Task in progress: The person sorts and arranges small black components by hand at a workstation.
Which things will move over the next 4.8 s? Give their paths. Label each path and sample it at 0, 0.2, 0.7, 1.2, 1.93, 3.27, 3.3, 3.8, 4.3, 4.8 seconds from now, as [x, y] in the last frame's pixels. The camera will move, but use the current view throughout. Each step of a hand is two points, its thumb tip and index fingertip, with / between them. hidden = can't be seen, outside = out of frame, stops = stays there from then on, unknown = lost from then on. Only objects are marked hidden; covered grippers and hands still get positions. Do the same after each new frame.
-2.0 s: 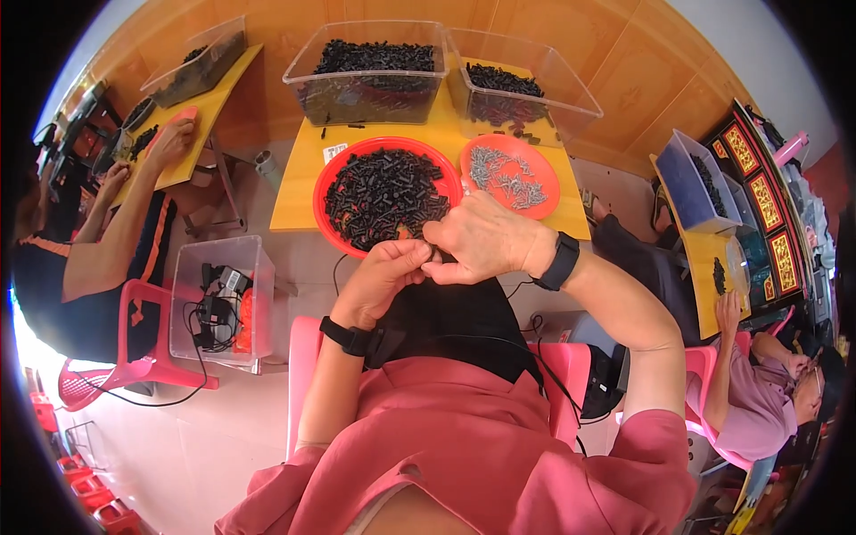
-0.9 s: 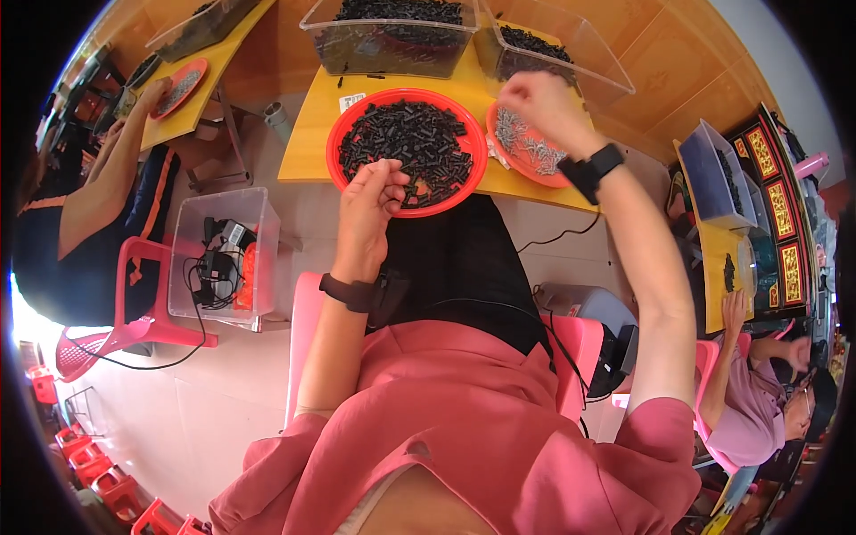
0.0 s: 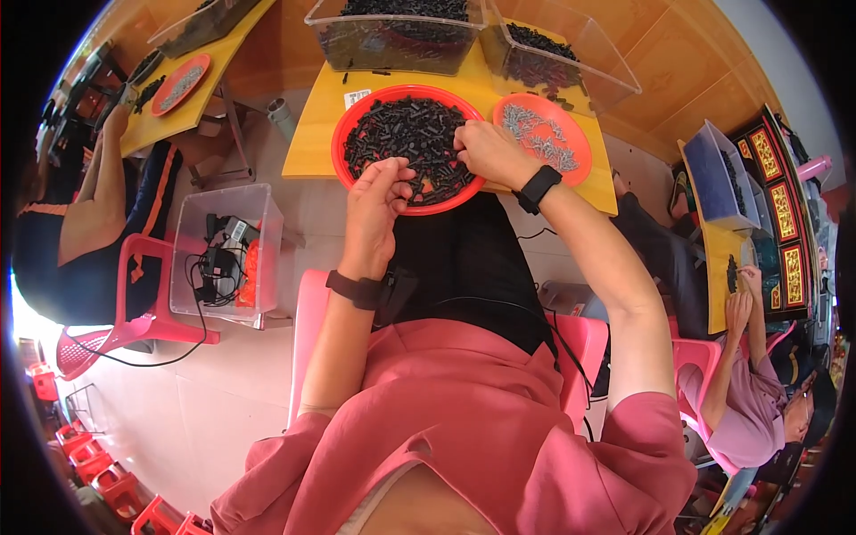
left hand: [390, 162]/[403, 162] [393, 162]/[405, 162] [406, 164]/[412, 161] [401, 164]/[409, 162] [395, 165]/[401, 159] [431, 175]/[435, 172] [432, 175]/[437, 173] [436, 172]/[447, 171] [436, 172]/[452, 167] [429, 170]/[444, 161]
right hand: [463, 155]/[464, 150] [453, 153]/[456, 146] [454, 146]/[453, 141] [479, 143]/[476, 145] [457, 152]/[460, 153] [460, 181]/[465, 150] [462, 183]/[468, 150] [462, 191]/[468, 185] [466, 182]/[473, 185] [465, 175]/[474, 175]

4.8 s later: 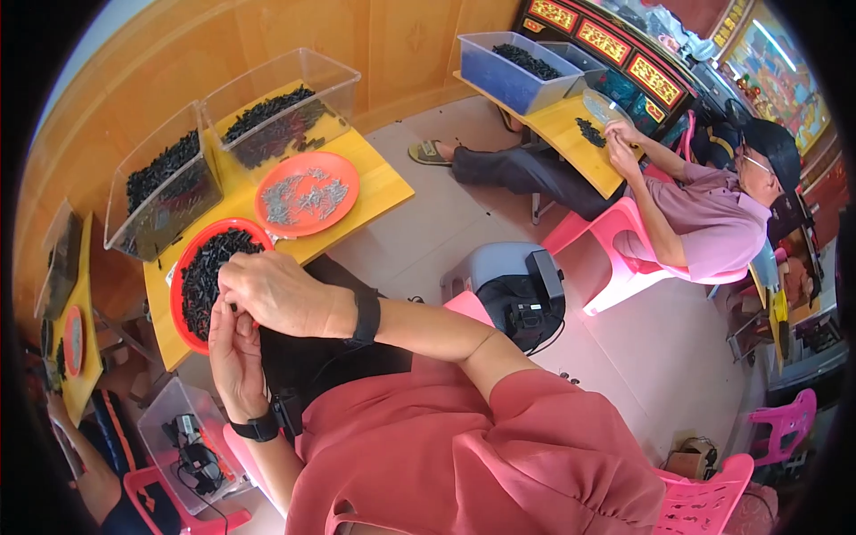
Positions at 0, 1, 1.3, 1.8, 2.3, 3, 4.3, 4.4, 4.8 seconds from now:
small black plastic component: [233, 308] [243, 295] [246, 297] [249, 303] [236, 297] [217, 303] stops
left hand: [222, 307]/[229, 290] [239, 301]/[243, 282] [242, 302]/[242, 286] [242, 301]/[244, 289] [236, 308]/[232, 290] [209, 310]/[214, 296] stops
right hand: [233, 298]/[239, 292] [250, 281]/[249, 275] [252, 282]/[249, 277] [257, 297]/[254, 291] [245, 299]/[248, 288] [273, 294]/[274, 283] [285, 317]/[272, 286] [285, 317]/[271, 287] [282, 326]/[262, 299]

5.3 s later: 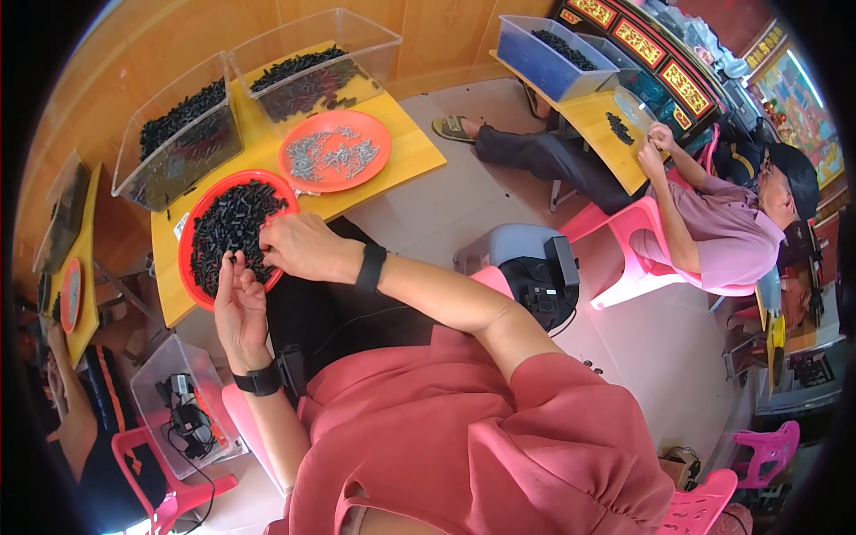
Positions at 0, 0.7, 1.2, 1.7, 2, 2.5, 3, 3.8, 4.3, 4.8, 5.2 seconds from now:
small black plastic component: [233, 259] [230, 255] [230, 254] [247, 248] [246, 251] [246, 252] [250, 252] [258, 254] [264, 255] [285, 254] [302, 254]
left hand: [222, 265]/[229, 251] [219, 263]/[225, 252] [217, 261]/[226, 246] [234, 254]/[241, 237] [236, 253]/[239, 237] [236, 255]/[241, 237] [240, 257]/[241, 240] [250, 255]/[253, 242] [255, 254]/[274, 261] [278, 254]/[299, 267] [282, 250]/[309, 259]
right hand: [269, 264]/[274, 253] [287, 216]/[288, 211] [288, 236]/[294, 231] [266, 249]/[261, 247] [260, 250]/[253, 236] [259, 254]/[258, 224] [261, 253]/[267, 221] [263, 272]/[255, 242] [270, 276]/[264, 249] [292, 273]/[304, 241] [302, 265]/[314, 240]

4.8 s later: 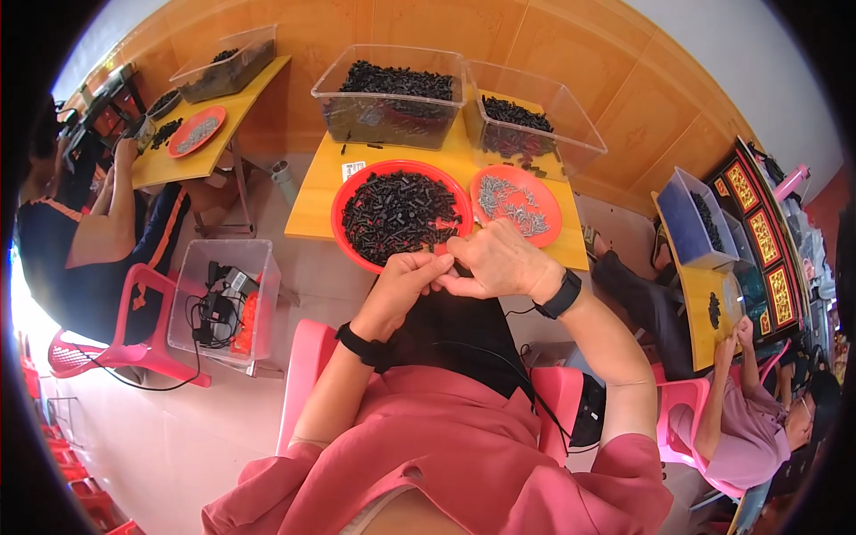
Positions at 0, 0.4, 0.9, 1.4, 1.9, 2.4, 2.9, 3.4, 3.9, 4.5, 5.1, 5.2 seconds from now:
small black plastic component: [454, 261] [466, 270] [472, 312] hidden hidden hidden hidden hidden hidden hidden hidden hidden
small black plastic component: hidden hidden hidden hidden hidden [414, 226] [414, 233] [407, 234] [420, 233] [431, 236] [437, 239] [439, 238]
left hand: [448, 257]/[454, 277] [457, 257]/[469, 278] [409, 224]/[433, 241] [350, 212]/[365, 210] [374, 221]/[385, 217] [414, 231]/[417, 216] [405, 229]/[411, 221] [396, 230]/[403, 221] [411, 231]/[420, 221] [421, 238]/[424, 227] [429, 241]/[432, 229] [432, 242]/[435, 230]
right hand: [449, 278]/[473, 262] [459, 278]/[481, 266] [461, 320]/[490, 303] [485, 198]/[490, 203] [432, 193]/[440, 192] [422, 221]/[422, 229] [450, 221]/[455, 221] [449, 221]/[454, 220] [433, 249]/[436, 245] [440, 249]/[446, 243] [439, 253]/[451, 237] [441, 252]/[454, 235]

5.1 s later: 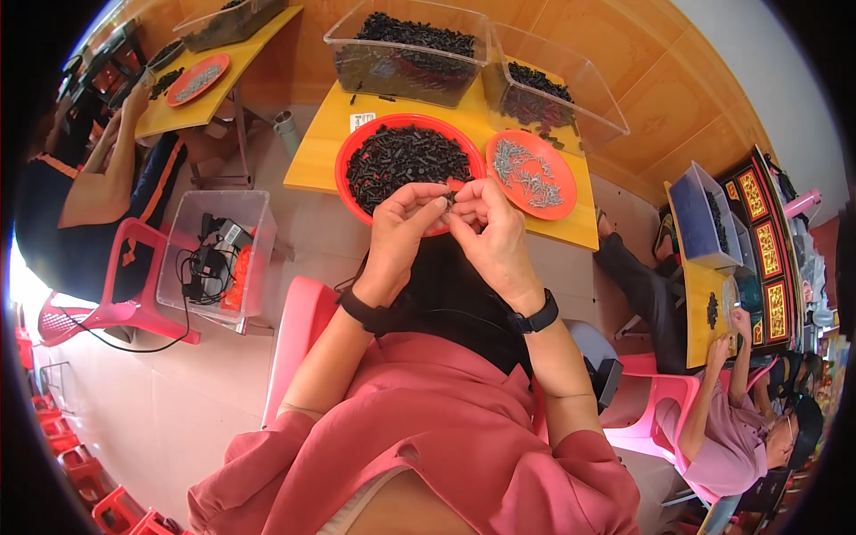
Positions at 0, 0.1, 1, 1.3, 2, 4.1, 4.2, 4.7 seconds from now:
small black plastic component: [449, 199] [452, 198] [410, 182] [415, 187] [439, 195] [453, 205] [452, 206] [458, 214]
left hand: [441, 201]/[444, 189] [443, 202]/[447, 189] [397, 180]/[405, 173] [404, 183]/[410, 177] [429, 189]/[434, 180] [440, 195]/[455, 200] [438, 196]/[456, 205] [446, 204]/[460, 219]
right hand: [451, 214]/[464, 198] [452, 213]/[468, 197] [446, 213]/[452, 208] [443, 210]/[451, 204] [448, 207]/[461, 173] [454, 223]/[462, 199] [452, 223]/[461, 196] [455, 233]/[479, 217]

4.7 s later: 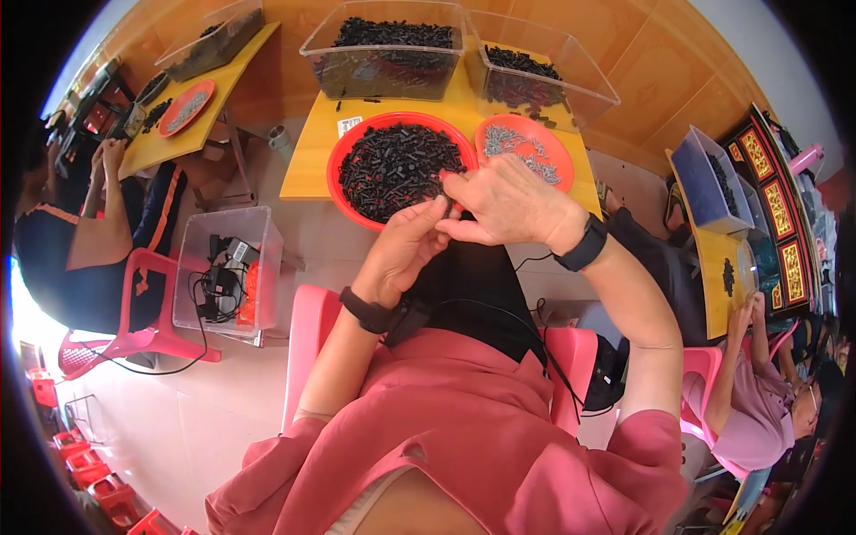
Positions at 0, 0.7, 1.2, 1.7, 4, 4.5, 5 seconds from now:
small black plastic component: [449, 205] [472, 217] hidden hidden hidden hidden hidden
left hand: [437, 197]/[453, 210] [453, 200]/[473, 224] [430, 191]/[456, 207] [397, 187]/[414, 190] [393, 183]/[404, 178] [392, 184]/[404, 178] unknown
right hand: [447, 224]/[471, 205] [468, 230]/[488, 224] [507, 66]/[521, 57] [426, 156]/[431, 149] [466, 159]/[465, 157] [461, 163]/[464, 164] [466, 160]/[469, 157]

